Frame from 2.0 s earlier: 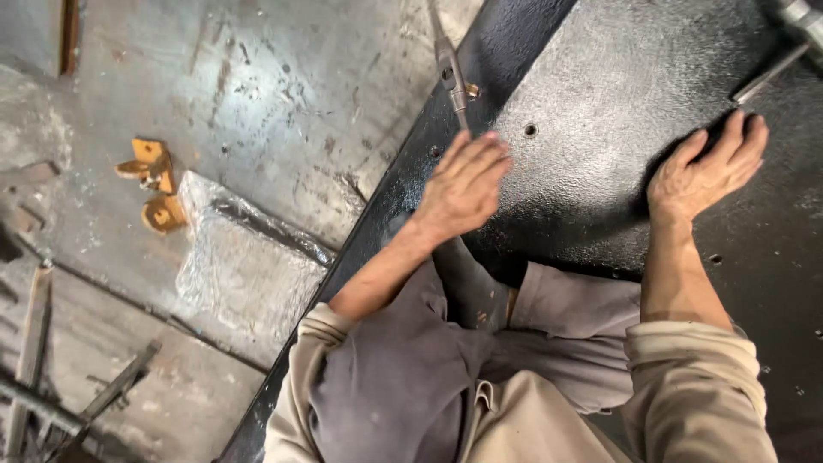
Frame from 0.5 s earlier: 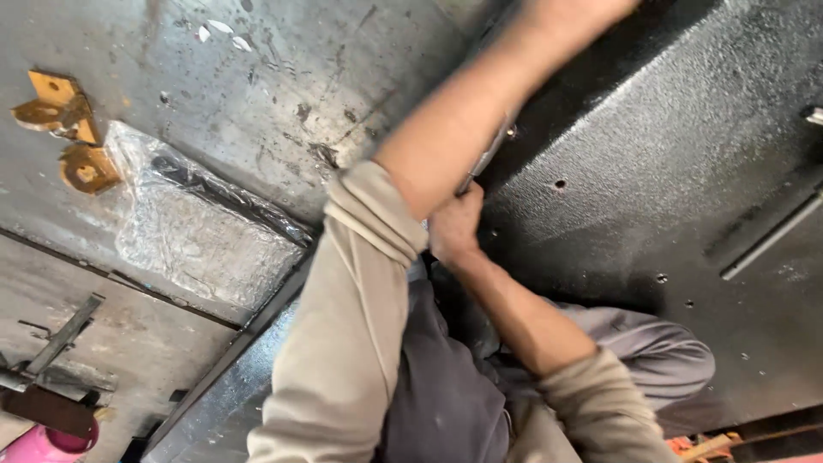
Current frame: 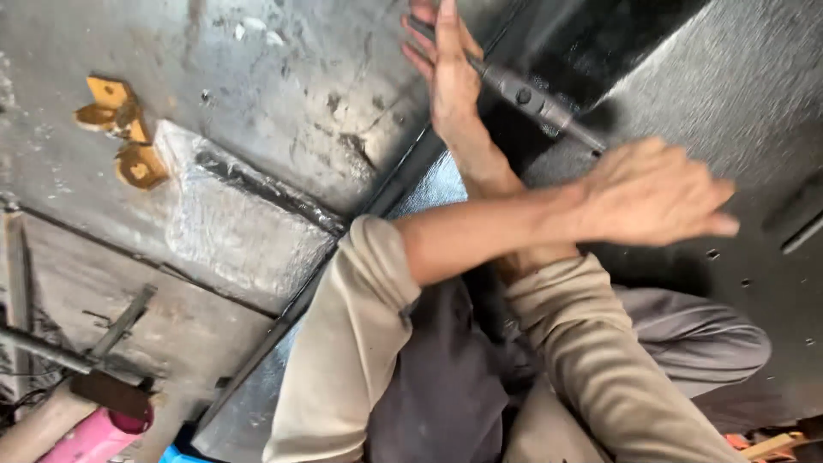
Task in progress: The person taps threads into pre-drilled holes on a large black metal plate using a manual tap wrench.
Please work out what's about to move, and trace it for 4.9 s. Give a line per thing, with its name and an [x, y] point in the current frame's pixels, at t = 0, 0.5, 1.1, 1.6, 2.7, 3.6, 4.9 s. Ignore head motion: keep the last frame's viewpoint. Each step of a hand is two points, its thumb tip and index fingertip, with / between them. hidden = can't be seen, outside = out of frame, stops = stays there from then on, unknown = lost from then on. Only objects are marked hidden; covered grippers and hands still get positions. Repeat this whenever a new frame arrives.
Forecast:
steel tap wrench with gold tap: [525, 96] [496, 83] [532, 110] [522, 88] [466, 101] [447, 97] [419, 85]
left hand: [734, 234]/[690, 205] outside [452, 250]/[460, 246] [342, 81]/[347, 68] [267, 133]/[274, 129] [264, 144]/[270, 142] [275, 150]/[281, 148]
right hand: [448, 24]/[421, 24] [570, 160]/[564, 179] [414, 162]/[416, 156] [657, 48]/[689, 20] [387, 86]/[396, 93] [377, 92]/[370, 62] [358, 114]/[337, 92]

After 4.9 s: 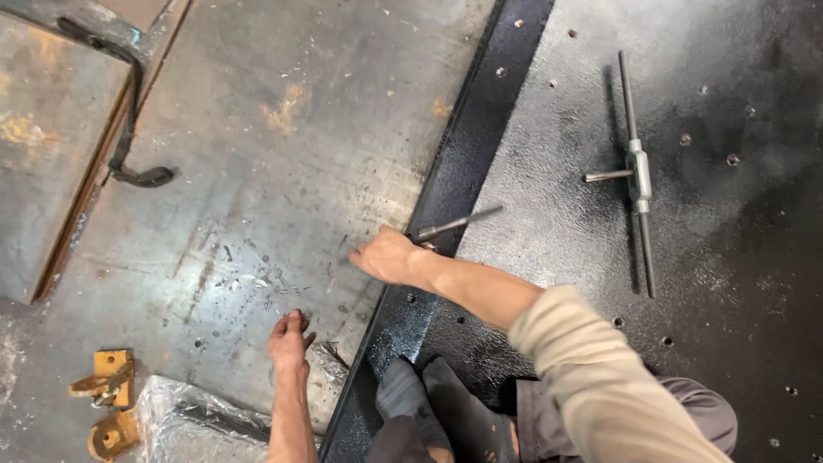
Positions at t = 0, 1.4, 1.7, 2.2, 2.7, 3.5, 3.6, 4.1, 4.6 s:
steel tap wrench with gold tap: [419, 235] [426, 207] [441, 219] [461, 222] [499, 251] [457, 214] [463, 216] [460, 241] [459, 203]
left hand: [297, 312]/[299, 311] [448, 214]/[430, 200] [458, 229]/[441, 220] [460, 233]/[458, 222] [496, 258]/[502, 238] [469, 224]/[460, 196] [472, 228]/[471, 197] [447, 252]/[426, 191] [474, 206]/[464, 189]
right hand: [378, 262]/[360, 250] [641, 239]/[661, 219] [650, 238]/[668, 221] [645, 238]/[660, 220] [528, 253]/[520, 223] [487, 261]/[488, 247] [496, 236]/[498, 208] [497, 280]/[494, 271] [476, 295]/[478, 291]

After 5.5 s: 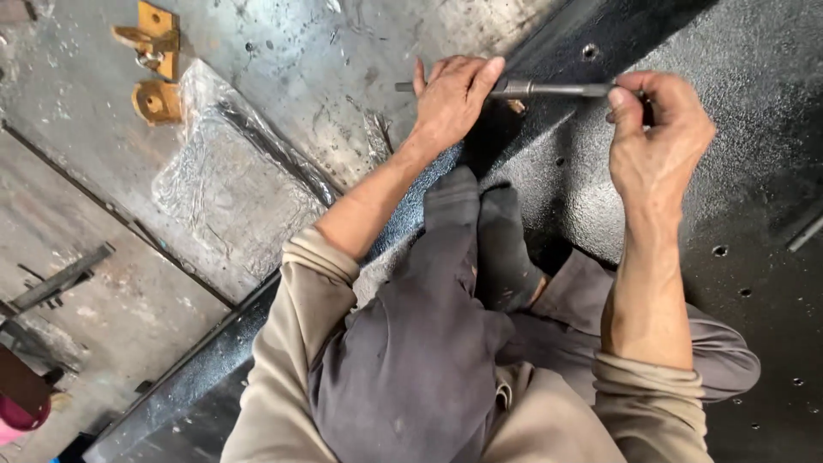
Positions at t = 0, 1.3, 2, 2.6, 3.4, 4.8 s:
steel tap wrench with gold tap: [503, 89] [490, 120] [522, 106] [505, 135] [586, 88] [485, 116]
left hand: [492, 68]/[488, 66] [497, 87]/[479, 90] [530, 128]/[524, 94] [534, 59]/[519, 57] [583, 118]/[588, 85] [453, 36]/[453, 42]

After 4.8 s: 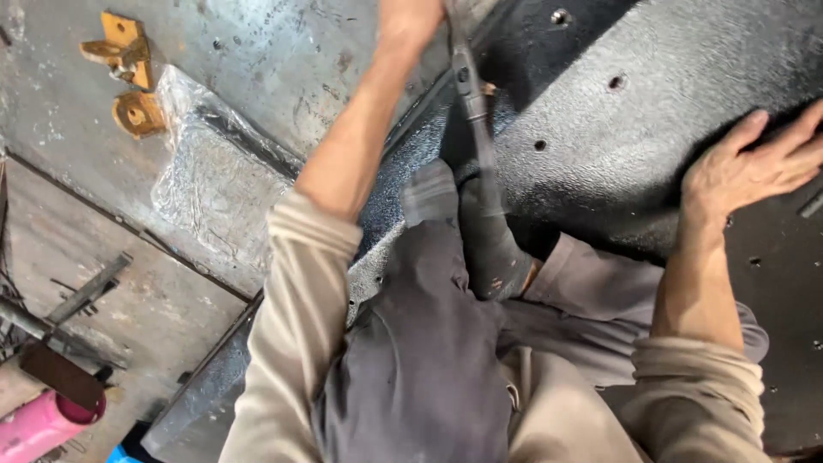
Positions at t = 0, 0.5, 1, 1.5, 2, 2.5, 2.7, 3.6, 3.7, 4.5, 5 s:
steel tap wrench with gold tap: [464, 76] [445, 85] [453, 99] [459, 110] [481, 120] [379, 126] [367, 122] [423, 125] [419, 113] [421, 112] [424, 142]
left hand: outside [417, 214]/[413, 179] unknown
right hand: [759, 121]/[819, 109] [745, 129]/[797, 115] [731, 139]/[789, 125] [736, 168]/[773, 161] [720, 171]/[758, 162] [676, 114]/[724, 89] [681, 112]/[732, 87] [717, 124]/[767, 107] [716, 127]/[771, 105] [453, 178]/[454, 202] [329, 87]/[314, 97]

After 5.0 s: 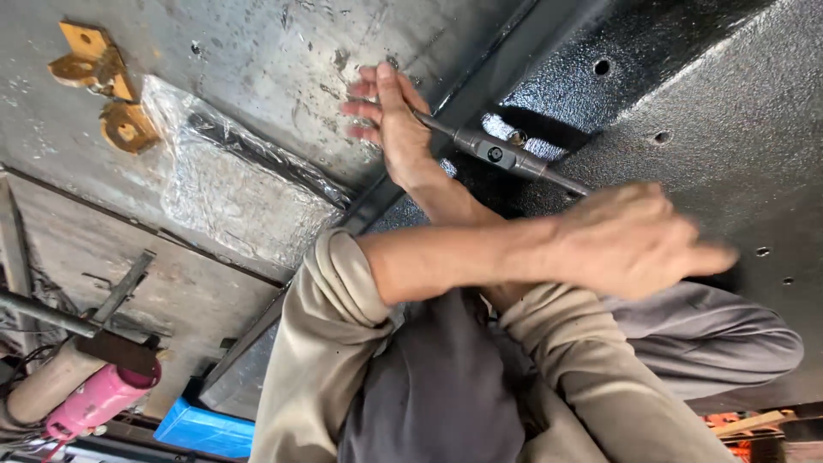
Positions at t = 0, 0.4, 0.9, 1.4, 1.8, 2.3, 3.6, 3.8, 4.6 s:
steel tap wrench with gold tap: [495, 153] [491, 150] [512, 96] [513, 79] [508, 120] [521, 92] [518, 31] [444, 28] [551, 36]
right hand: [381, 85]/[361, 95] [434, 243]/[432, 254] outside [483, 231]/[487, 211] [647, 22]/outside [477, 235]/[459, 218] outside [437, 47]/[435, 29] outside

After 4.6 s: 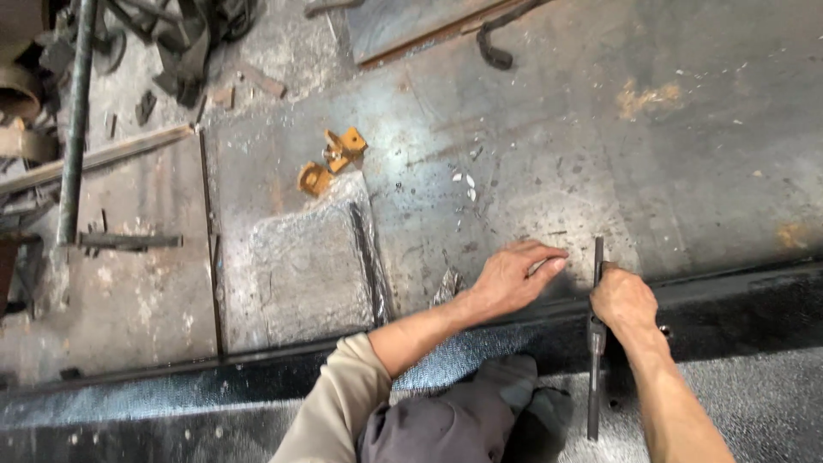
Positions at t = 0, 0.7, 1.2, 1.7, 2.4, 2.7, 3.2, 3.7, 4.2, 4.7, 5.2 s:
steel tap wrench with gold tap: [597, 324] [595, 305] [599, 306] [579, 314] [686, 372] [708, 416] [669, 388] [689, 410] [667, 414] [654, 421] [661, 421]
left hand: [561, 265]/[564, 256] [590, 283]/[611, 276] [591, 324]/[597, 296] [586, 306]/[586, 274] [585, 233]/[583, 220] [609, 306]/[606, 282] [591, 296]/[566, 271] [615, 306]/[607, 290] [617, 423]/[603, 404] [607, 414]/[600, 399] [647, 372]/[632, 353]
right hand: [604, 278]/[604, 266] [550, 329]/[535, 313] [632, 350]/[632, 328] [561, 290]/[565, 284] [655, 344]/[670, 333] [709, 379]/[717, 386] [659, 381]/[668, 380] [692, 366]/[696, 372] [683, 431]/[793, 440] [664, 435]/[658, 403] [642, 391]/[654, 397]

